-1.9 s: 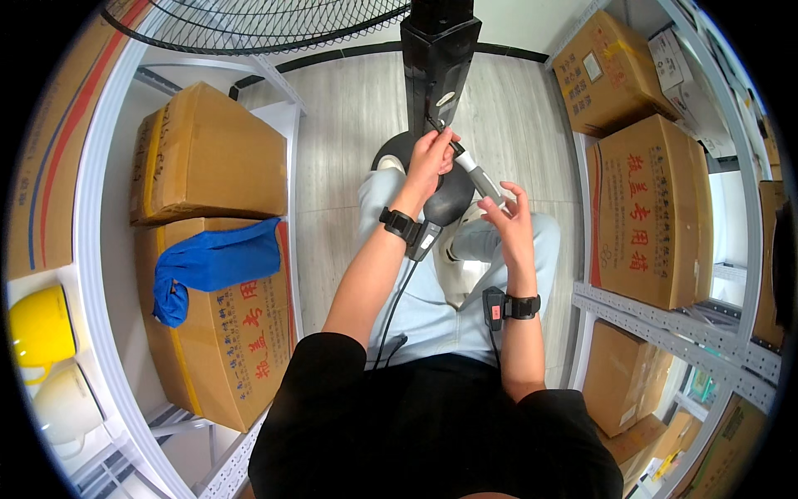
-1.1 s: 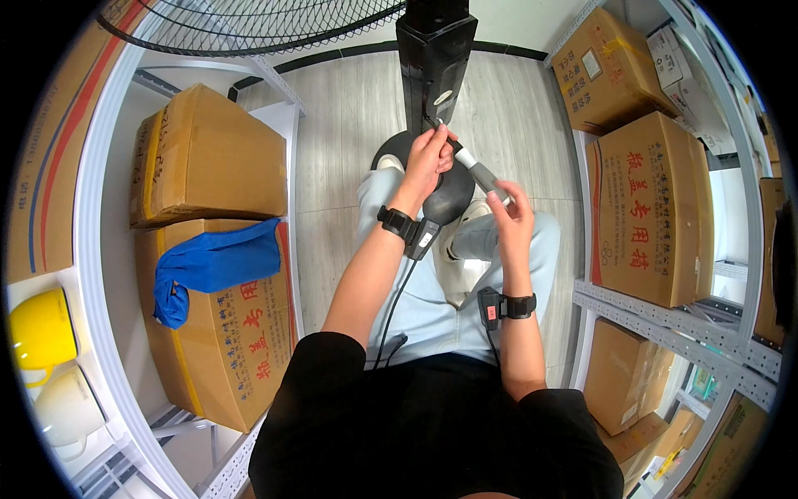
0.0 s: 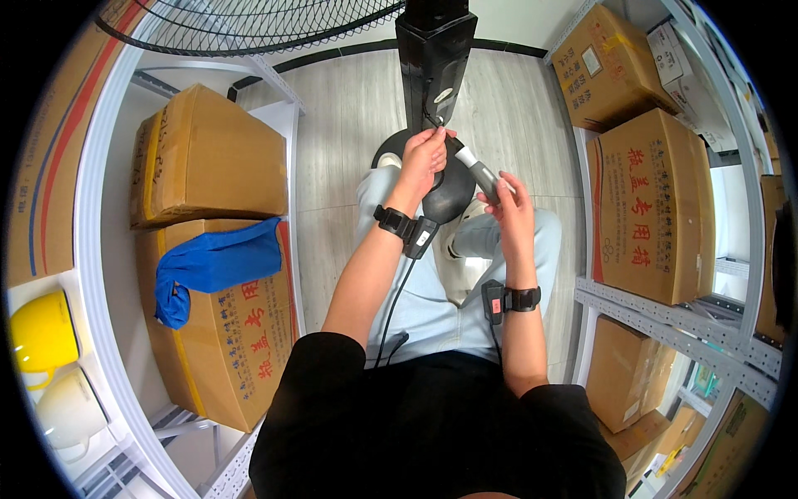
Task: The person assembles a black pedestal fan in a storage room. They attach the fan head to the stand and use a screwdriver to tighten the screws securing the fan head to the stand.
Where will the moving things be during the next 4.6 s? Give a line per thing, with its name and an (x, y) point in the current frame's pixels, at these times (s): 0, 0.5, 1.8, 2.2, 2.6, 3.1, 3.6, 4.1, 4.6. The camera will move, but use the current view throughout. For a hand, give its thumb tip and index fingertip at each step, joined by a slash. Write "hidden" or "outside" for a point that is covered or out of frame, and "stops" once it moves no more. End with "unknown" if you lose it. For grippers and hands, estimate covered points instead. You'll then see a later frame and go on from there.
right hand: (498, 182)/(494, 175) (501, 187)/(495, 180) (479, 187)/(489, 170) (486, 184)/(489, 168) (494, 179)/(488, 171) (493, 178)/(487, 170) (498, 191)/(499, 178) (491, 183)/(490, 171) (478, 188)/(479, 176)

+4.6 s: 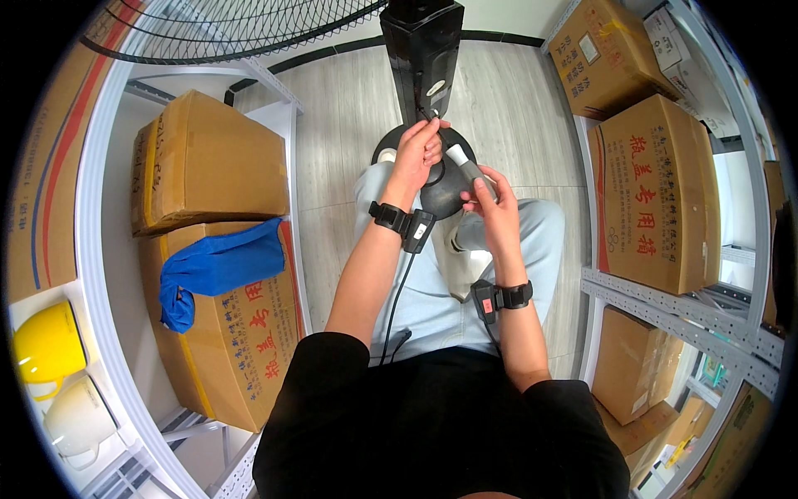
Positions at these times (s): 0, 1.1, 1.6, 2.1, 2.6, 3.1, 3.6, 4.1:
gray and white screwdriver: (468, 167) (473, 161) (475, 162) (470, 164) (472, 162) (465, 167) (476, 171) (481, 177)
left hand: (434, 120)/(447, 126) (431, 111)/(408, 93) (429, 111)/(404, 94) (428, 111)/(404, 94) (429, 111)/(402, 94) (429, 112)/(403, 94) (428, 111)/(406, 94) (409, 115)/(416, 126)
right hand: (476, 181)/(478, 168) (487, 172)/(485, 161) (498, 168)/(489, 164) (499, 166)/(478, 168) (487, 173)/(479, 167) (471, 173)/(467, 165) (475, 186)/(481, 168) (482, 192)/(488, 175)

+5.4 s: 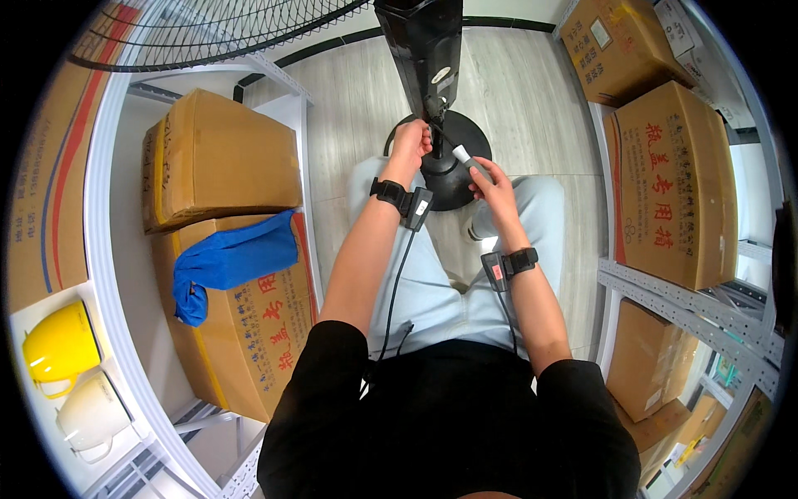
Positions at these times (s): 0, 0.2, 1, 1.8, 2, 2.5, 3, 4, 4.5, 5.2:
left hand: (426, 124)/(428, 125) (434, 127)/(438, 129) (436, 126)/(443, 128) (437, 124)/(445, 133) (438, 125)/(446, 136) (439, 125)/(448, 136) (436, 123)/(446, 133) (436, 122)/(442, 134) (440, 123)/(444, 134) (440, 125)/(448, 135)
right hand: (471, 169)/(472, 159) (473, 168)/(469, 162) (467, 174)/(471, 163) (472, 171)/(474, 170) (475, 168)/(476, 167) (481, 171)/(477, 171) (482, 176)/(477, 179) (477, 185)/(481, 176) (490, 170)/(482, 174) (488, 172)/(482, 165)

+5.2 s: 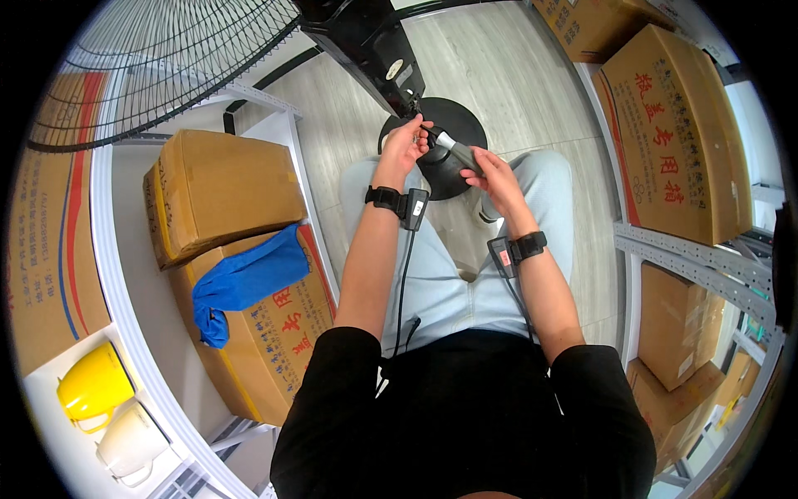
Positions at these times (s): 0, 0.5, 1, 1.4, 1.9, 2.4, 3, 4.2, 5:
left hand: (419, 115)/(429, 124) (416, 116)/(419, 121) (416, 122)/(420, 119) (414, 119)/(417, 117) (409, 116)/(413, 116) (413, 119)/(416, 120) stops

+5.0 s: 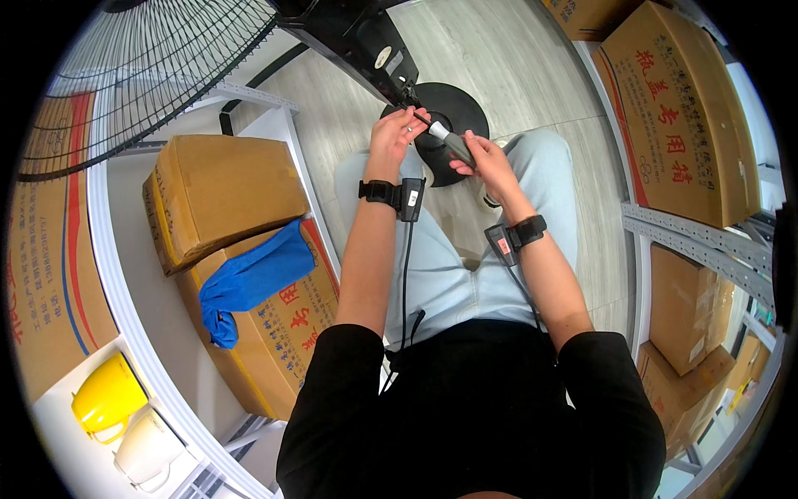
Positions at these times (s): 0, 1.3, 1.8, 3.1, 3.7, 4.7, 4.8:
gray and white screwdriver: (449, 138) (449, 137) (449, 140) (480, 134) (482, 107) (473, 97) (471, 97)
left hand: (408, 107)/(415, 108) (412, 105)/(419, 111) (411, 109)/(418, 108) (400, 107)/(409, 106) (403, 108)/(412, 105) (427, 104)/(432, 100) (432, 103)/(438, 101)
right hand: (460, 138)/(455, 139) (462, 138)/(457, 133) (464, 138)/(457, 135) (489, 138)/(486, 131) (493, 109)/(489, 105) (486, 98)/(481, 93) (485, 97)/(479, 96)

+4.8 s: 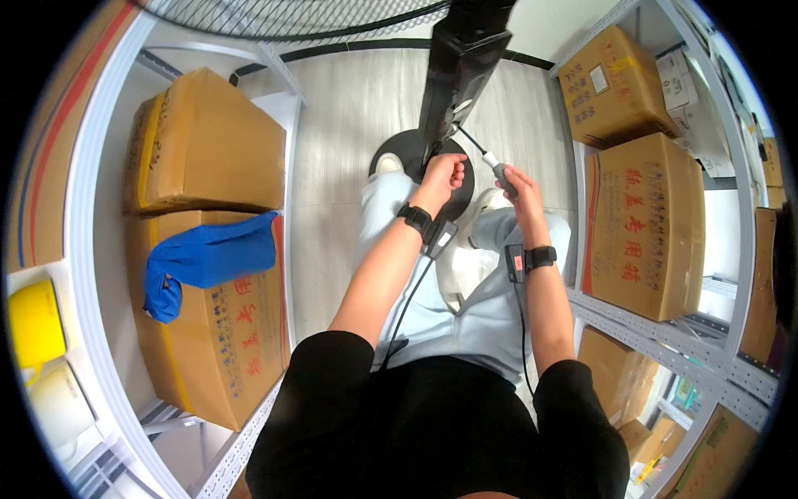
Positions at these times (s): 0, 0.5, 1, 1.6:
gray and white screwdriver: (495, 166) (484, 171) stops
left hand: (459, 157)/(464, 157) (451, 141)/(461, 143) stops
right hand: (508, 170)/(500, 167) (490, 178)/(488, 171) (480, 182)/(480, 172) (480, 183)/(487, 169)

